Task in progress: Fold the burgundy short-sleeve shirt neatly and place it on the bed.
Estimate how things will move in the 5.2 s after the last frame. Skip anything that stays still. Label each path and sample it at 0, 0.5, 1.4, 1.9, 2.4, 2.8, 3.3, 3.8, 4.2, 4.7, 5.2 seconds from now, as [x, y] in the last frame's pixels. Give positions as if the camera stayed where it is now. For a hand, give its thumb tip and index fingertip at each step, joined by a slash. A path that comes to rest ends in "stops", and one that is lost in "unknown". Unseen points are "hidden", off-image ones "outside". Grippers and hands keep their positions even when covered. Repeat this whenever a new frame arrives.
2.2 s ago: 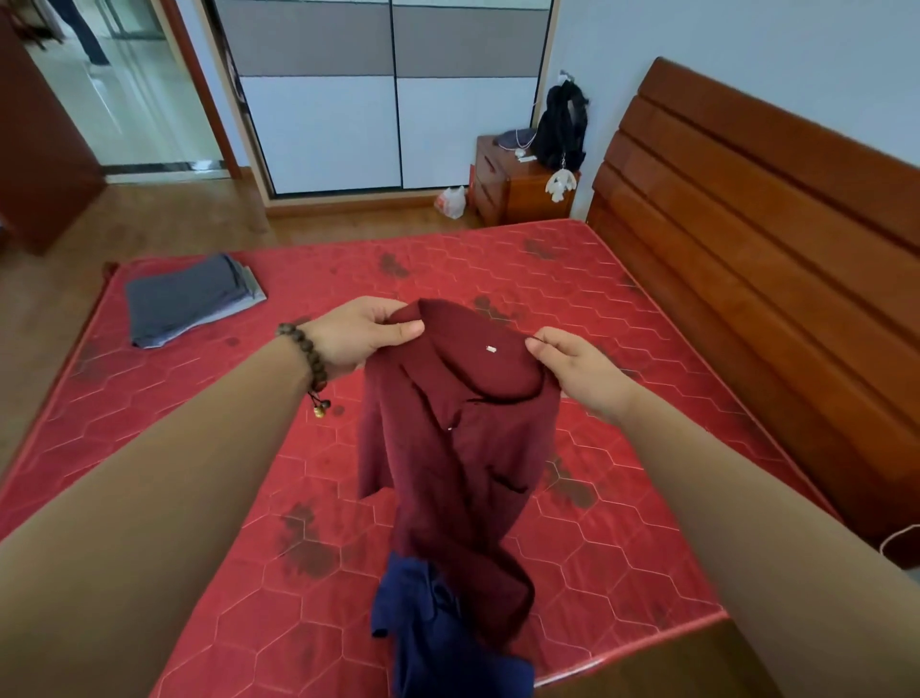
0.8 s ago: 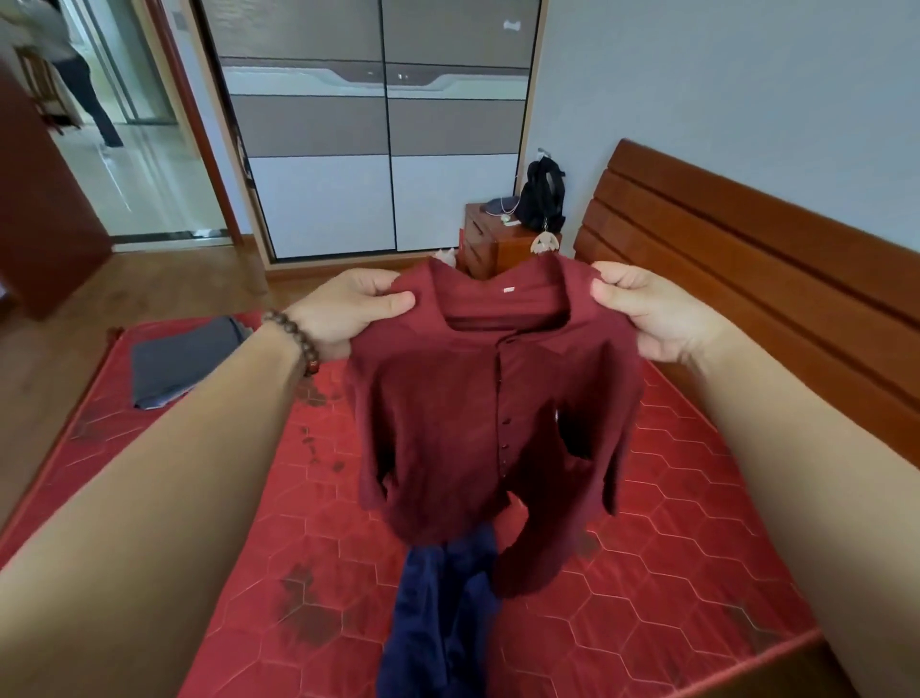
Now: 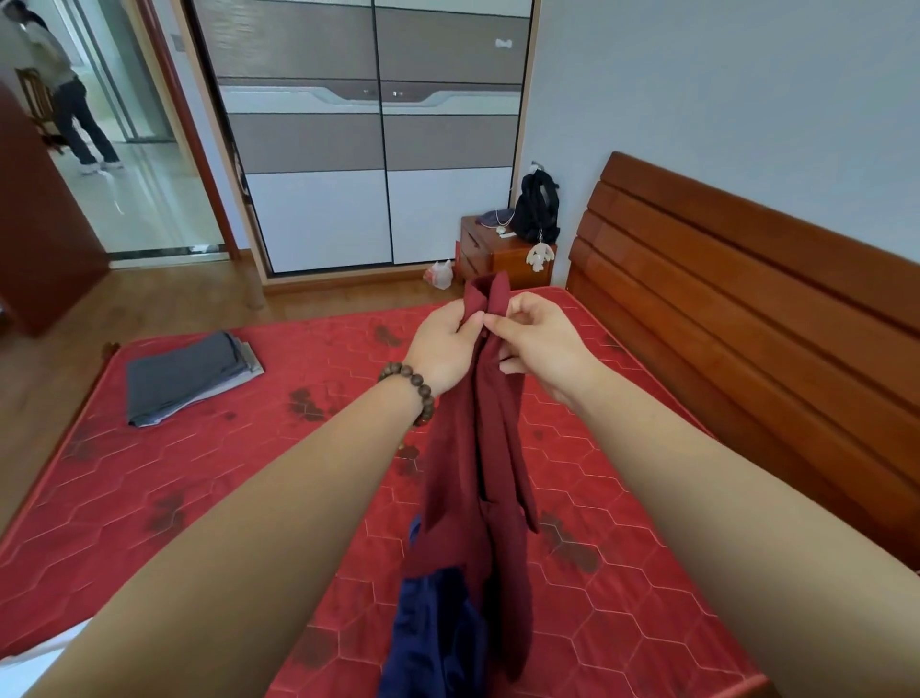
burgundy short-sleeve shirt: [477, 468] [472, 466] [493, 442] [518, 439] [538, 447] [599, 453] [583, 472] [518, 469] [473, 481] [363, 559] outside
left hand: [479, 309]/[492, 310] [481, 336]/[506, 310] [490, 356]/[478, 368] [452, 329]/[437, 357] [507, 340]/[492, 336] [591, 385]/[567, 370] [550, 361]/[535, 371] [486, 372]/[477, 371] [439, 404]/[405, 424] [313, 531]/[277, 577] outside
right hand: [487, 314]/[498, 323] [491, 331]/[486, 247] [509, 279]/[505, 272] [577, 281]/[556, 277] [580, 275]/[584, 274] [589, 287]/[596, 289] [669, 328]/[685, 322] [614, 347]/[607, 323] [546, 336]/[546, 325] [422, 396]/[424, 386] [162, 674]/[175, 646]

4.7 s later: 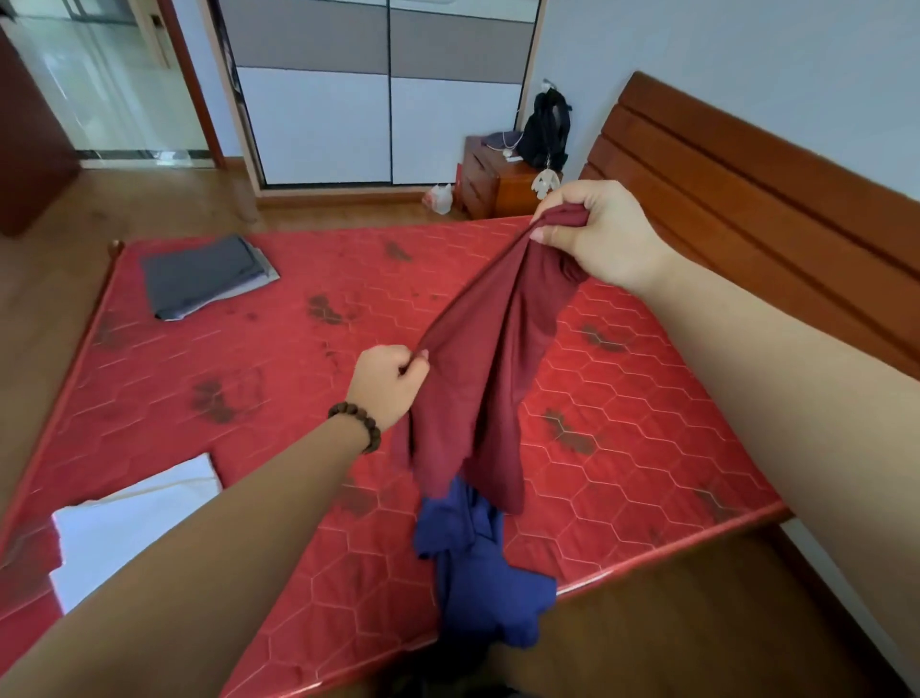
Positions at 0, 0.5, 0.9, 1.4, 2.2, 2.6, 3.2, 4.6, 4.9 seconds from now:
burgundy short-sleeve shirt: [474, 367] [323, 563] outside outside [230, 645] [294, 499] [308, 489] [322, 456] [324, 465]
left hand: [423, 355]/[398, 385] [176, 500]/[121, 581] outside outside [118, 631]/[107, 645] [203, 461]/[204, 464] [239, 432]/[239, 435] [318, 406]/[311, 394] [322, 420]/[315, 400]
right hand: [535, 235]/[535, 229] [431, 355]/[433, 343] [328, 539]/[324, 522] [280, 621]/[270, 618] [335, 484]/[340, 473] [346, 374]/[350, 368] [338, 380]/[339, 375] [326, 396]/[334, 385] [324, 410]/[330, 392]

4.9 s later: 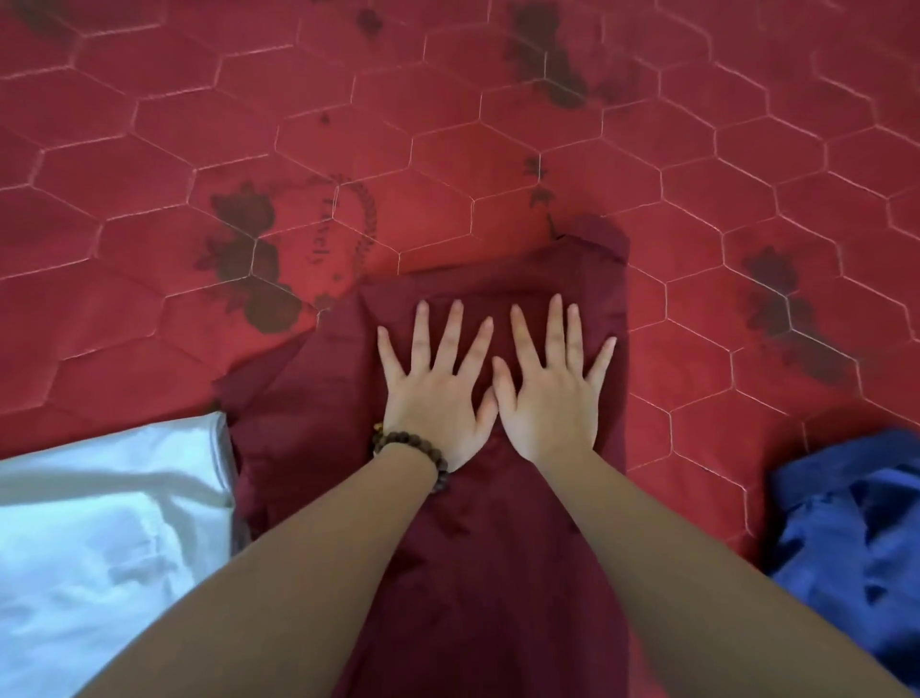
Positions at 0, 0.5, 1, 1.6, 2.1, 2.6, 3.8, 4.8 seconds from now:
burgundy short-sleeve shirt: [482, 525] [471, 589] [445, 656] [452, 673] [458, 664] outside [418, 509] [432, 475]
left hand: [492, 391]/[482, 326] [445, 420]/[443, 373] [336, 676]/[313, 598] outside outside [247, 584]/[205, 499] [238, 351]/[230, 337] [198, 347]/[212, 332]
right hand: [502, 363]/[520, 314] [543, 428]/[542, 379] outside/[578, 675] outside outside [336, 566]/[348, 489] [339, 333]/[325, 290] [321, 398]/[329, 362]

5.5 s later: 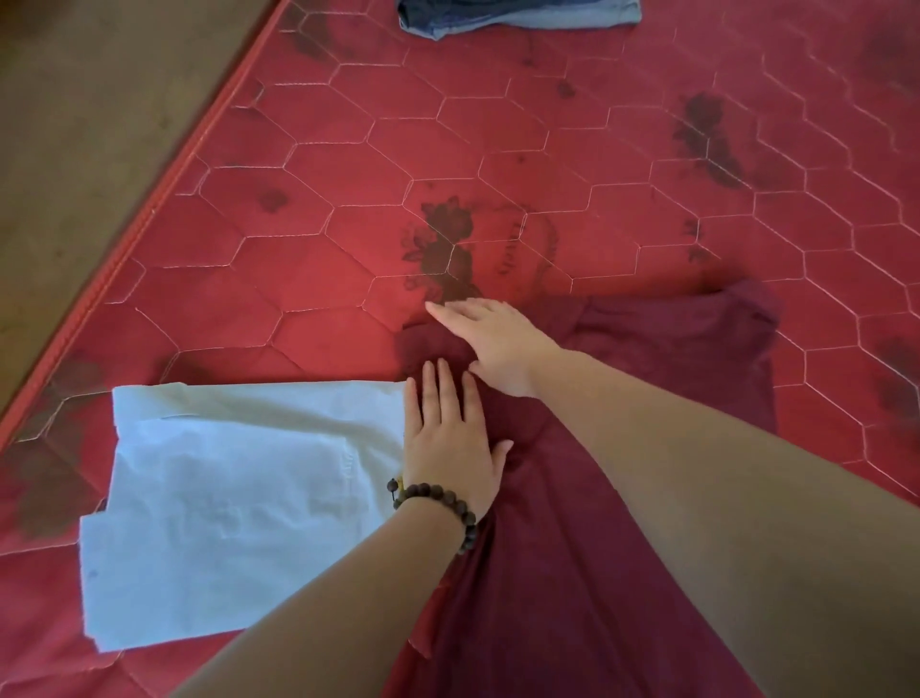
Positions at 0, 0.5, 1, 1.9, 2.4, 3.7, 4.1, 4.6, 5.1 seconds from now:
burgundy short-sleeve shirt: [589, 518] [625, 548] [617, 570] [615, 557] [614, 547] [611, 561] [614, 549] [606, 558] [585, 614]
left hand: [510, 427]/[464, 362] [493, 464]/[485, 403] [506, 506]/[502, 407] [517, 494]/[549, 432] [530, 495]/[558, 443] [556, 537]/[567, 466] [541, 517]/[562, 460] [512, 526]/[560, 491] [533, 654]/[543, 567]
right hand: [473, 358]/[434, 295] [605, 376]/[592, 378] [571, 418]/[584, 366] [589, 397]/[602, 393] [574, 367]/[588, 364] [634, 423]/[648, 386] [668, 394]/[667, 400] [576, 459]/[578, 413] [566, 623]/[589, 562]

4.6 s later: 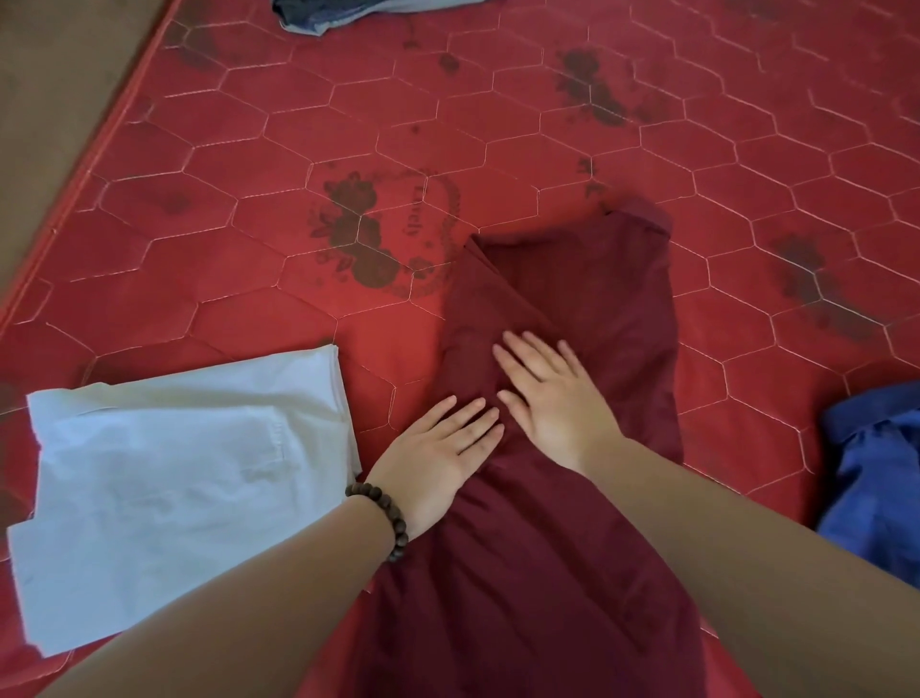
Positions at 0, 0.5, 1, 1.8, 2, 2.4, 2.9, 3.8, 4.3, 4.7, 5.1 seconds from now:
burgundy short-sleeve shirt: [546, 475] [531, 528] [531, 564] [543, 656] [548, 657] [553, 651] [551, 488] [583, 423] [550, 413] [555, 414] [558, 408]
left hand: [455, 464]/[494, 422] [485, 574]/[484, 491] [460, 697]/[451, 600] outside outside outside [412, 528]/[412, 512] [450, 331]/[457, 323] [458, 334]/[451, 330] [482, 331]/[457, 331] [489, 293]/[481, 295]
right hand: [506, 390]/[503, 348] [515, 541]/[533, 483] [516, 682]/[542, 608] outside outside outside [654, 574]/[651, 588] [758, 357]/[740, 347] [659, 384]/[659, 393] [670, 365]/[664, 380] [666, 332]/[671, 326]

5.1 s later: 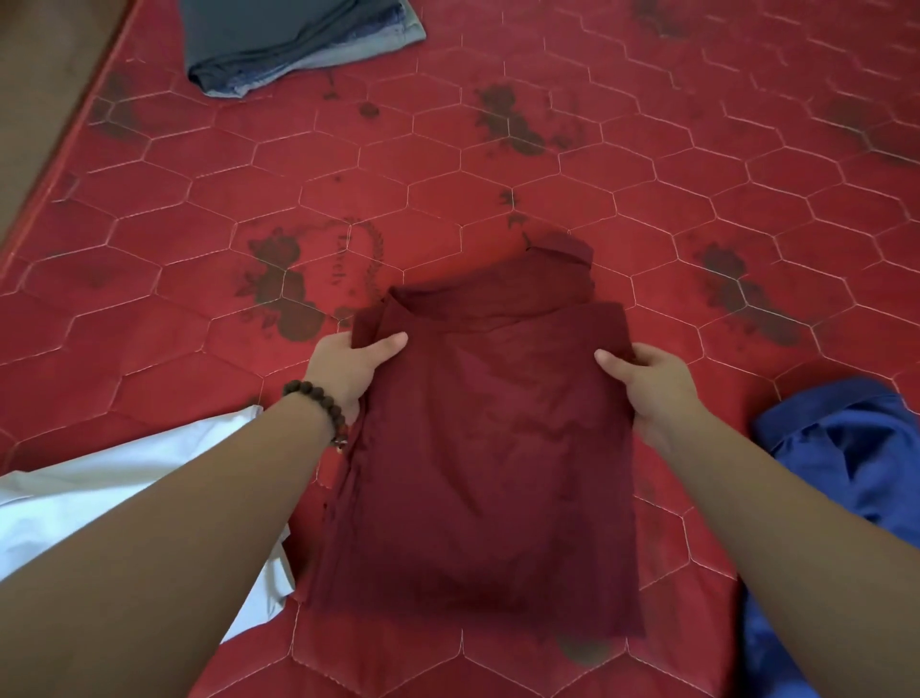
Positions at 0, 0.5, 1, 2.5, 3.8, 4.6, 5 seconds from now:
burgundy short-sleeve shirt: [489, 446] [487, 452] [490, 446] [475, 443] [483, 438] [510, 439] [512, 428]
left hand: [407, 339]/[402, 342] [391, 336]/[359, 319] [399, 323]/[404, 318] [411, 342]/[410, 299] [324, 504]/[398, 453] [421, 418]/[410, 423] [402, 400]/[397, 414]
right hand: [590, 359]/[594, 353] [601, 344]/[623, 325] [596, 345]/[593, 329] [469, 371]/[475, 326] [630, 509]/[549, 466] [612, 425]/[610, 439] [620, 420]/[623, 423]

